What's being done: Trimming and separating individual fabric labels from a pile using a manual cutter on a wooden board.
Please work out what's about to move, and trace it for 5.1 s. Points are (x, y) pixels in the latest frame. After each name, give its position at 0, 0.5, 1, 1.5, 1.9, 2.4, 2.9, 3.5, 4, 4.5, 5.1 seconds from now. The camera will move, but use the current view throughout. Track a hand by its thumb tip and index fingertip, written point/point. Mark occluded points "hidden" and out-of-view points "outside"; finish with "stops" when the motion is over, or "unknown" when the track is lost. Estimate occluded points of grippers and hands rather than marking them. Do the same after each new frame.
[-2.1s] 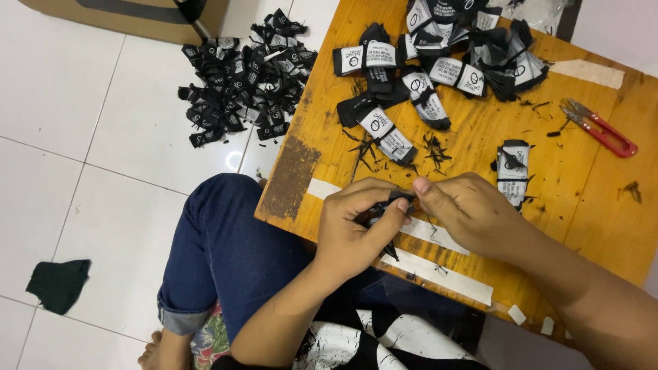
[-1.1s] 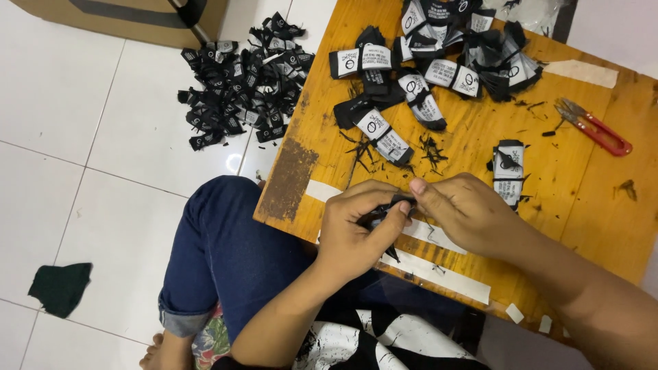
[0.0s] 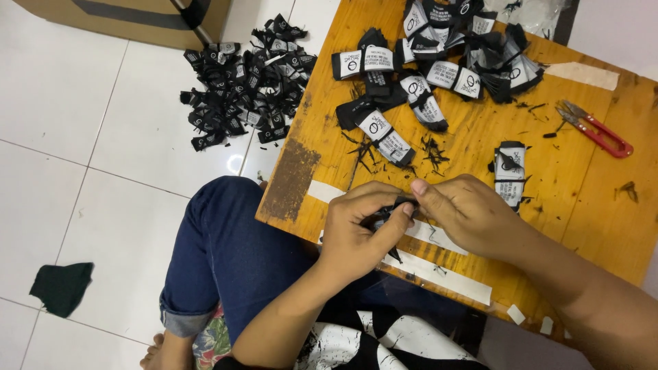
bundle of black and white fabric labels: (386, 219) (386, 218) (386, 219) (383, 220) (403, 214) (397, 203) (399, 206) (387, 211) (388, 205) (387, 205) (387, 211)
small dark thread snips: (415, 202) (415, 202) (414, 202) (428, 192) (472, 187) (463, 214) (465, 201) (436, 196) (430, 198) (423, 196) (421, 201)
left hand: (408, 207)/(411, 216) (408, 209)/(411, 217) (409, 209)/(410, 219) (408, 208)/(413, 209) (414, 212)/(417, 187) (406, 205)/(398, 173) (402, 200)/(411, 189) (399, 199)/(404, 199) (401, 201)/(395, 191) (397, 200)/(390, 189) (395, 204)/(388, 193)
right hand: (425, 179)/(456, 235) (422, 178)/(454, 235) (421, 180)/(456, 235) (431, 166)/(453, 225) (416, 205)/(416, 174) (421, 213)/(419, 206) (418, 225)/(420, 191) (444, 179)/(436, 222) (440, 187)/(443, 229) (434, 188)/(446, 232) (433, 193)/(441, 238)

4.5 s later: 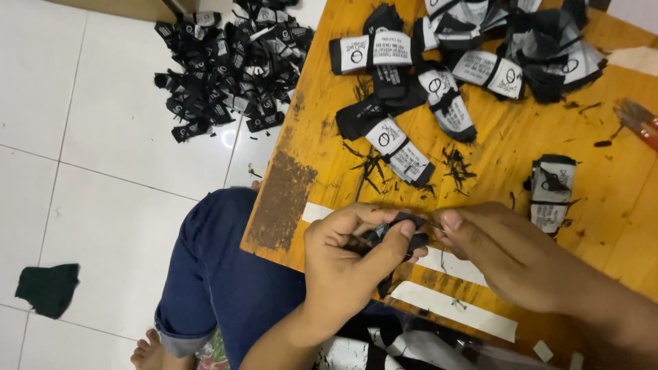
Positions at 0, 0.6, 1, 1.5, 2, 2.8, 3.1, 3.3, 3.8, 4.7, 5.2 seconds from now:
bundle of black and white fabric labels: (393, 245) (393, 250) (392, 253) (390, 254) stops
small dark thread snips: (435, 224) (433, 229) (433, 232) (432, 232) (431, 235) stops
left hand: (404, 239)/(396, 226) (403, 242)/(394, 228) (401, 244)/(396, 231) (400, 242)/(397, 233) (401, 243)/(398, 239) (399, 245)/(396, 240) (399, 243)/(396, 240) (400, 245)/(396, 239) (402, 244)/(396, 237) (396, 243)/(391, 237) (396, 242)/(390, 235)
right hand: (448, 218)/(460, 266) (446, 223)/(455, 271) (445, 222)/(460, 273) (448, 222)/(454, 273) (444, 225)/(463, 276) (441, 225)/(460, 281) (441, 224)/(455, 277) stops

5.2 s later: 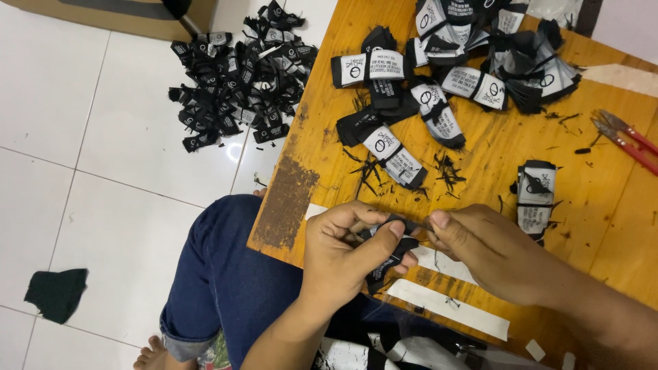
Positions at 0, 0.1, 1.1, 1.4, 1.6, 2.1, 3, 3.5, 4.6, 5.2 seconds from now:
bundle of black and white fabric labels: (387, 249) (387, 249) (388, 251) (391, 253) (393, 253) (393, 253) (398, 254) (399, 253) (401, 253) (401, 245)
small dark thread snips: (428, 227) (428, 227) (427, 229) (429, 230) (429, 230) (430, 230) (431, 230) (433, 229) (433, 227) (446, 206)
left hand: (396, 234)/(390, 227) (397, 235)/(391, 229) (398, 235)/(397, 232) (402, 236)/(402, 233) (404, 236)/(401, 233) (404, 238)/(400, 232) (410, 241)/(408, 232) (411, 242)/(409, 233) (414, 242)/(412, 234) (412, 235)/(414, 214)
right hand: (438, 213)/(452, 265) (439, 213)/(452, 267) (440, 216)/(452, 268) (436, 218)/(453, 269) (441, 216)/(456, 268) (440, 215)/(456, 268) (439, 216)/(454, 268) (440, 215)/(458, 265) (440, 213)/(454, 263) (461, 192)/(455, 239)

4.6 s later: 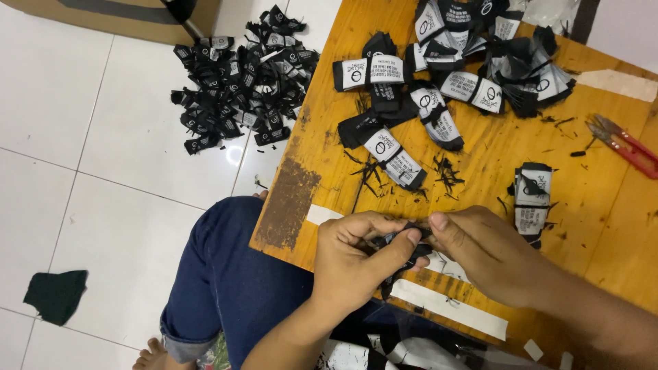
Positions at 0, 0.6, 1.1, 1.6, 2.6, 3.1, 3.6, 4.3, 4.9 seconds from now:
bundle of black and white fabric labels: (398, 254) (399, 246) (399, 238) (404, 236) (406, 232) (404, 229) (401, 226) (406, 232) (405, 231)
small dark thread snips: (429, 231) (441, 212) (480, 220) (477, 209) (490, 223) (489, 228) (470, 246) (484, 208) (491, 209)
left hand: (410, 244)/(409, 235) (409, 237)/(411, 216) (413, 237)/(409, 196) (399, 229)/(398, 217) (398, 227)/(405, 215) (404, 236)/(404, 208) (389, 225)/(404, 193) (405, 237)/(414, 209) (396, 233)/(405, 202)
right hand: (435, 217)/(449, 267) (455, 198)/(450, 244) (428, 233)/(432, 215) (428, 222)/(428, 201) (432, 232)/(447, 165) (435, 228)/(433, 222) (429, 235)/(424, 227) (425, 229)/(429, 198) (450, 200)/(445, 189)

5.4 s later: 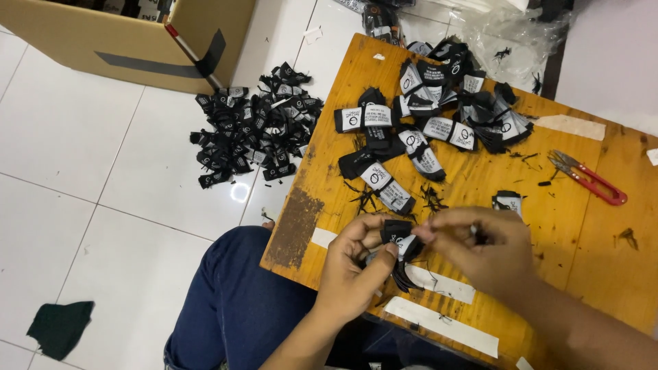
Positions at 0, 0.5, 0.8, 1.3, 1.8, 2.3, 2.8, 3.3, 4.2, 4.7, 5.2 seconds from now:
small dark thread snips: (478, 235) (461, 248) (459, 249) (456, 250) (453, 252) (454, 235) (461, 234) (453, 242) (423, 246) stops
left hand: (394, 252)/(400, 223) (400, 259)/(399, 222) (403, 262)/(399, 220) (406, 260)/(403, 230) (403, 260)/(403, 227) (392, 261)/(410, 254) (398, 265)/(412, 255) (399, 254)/(410, 250) (403, 255)/(411, 252) (405, 257)/(410, 258) (404, 253)/(409, 259)
right hand: (428, 239)/(431, 231) (417, 248)/(423, 226) (416, 247)/(418, 231) (421, 245)/(419, 235) (416, 252)/(415, 233) (418, 248)/(415, 241) (416, 256)/(412, 232) (409, 268)/(404, 230) (426, 226)/(449, 272) stops

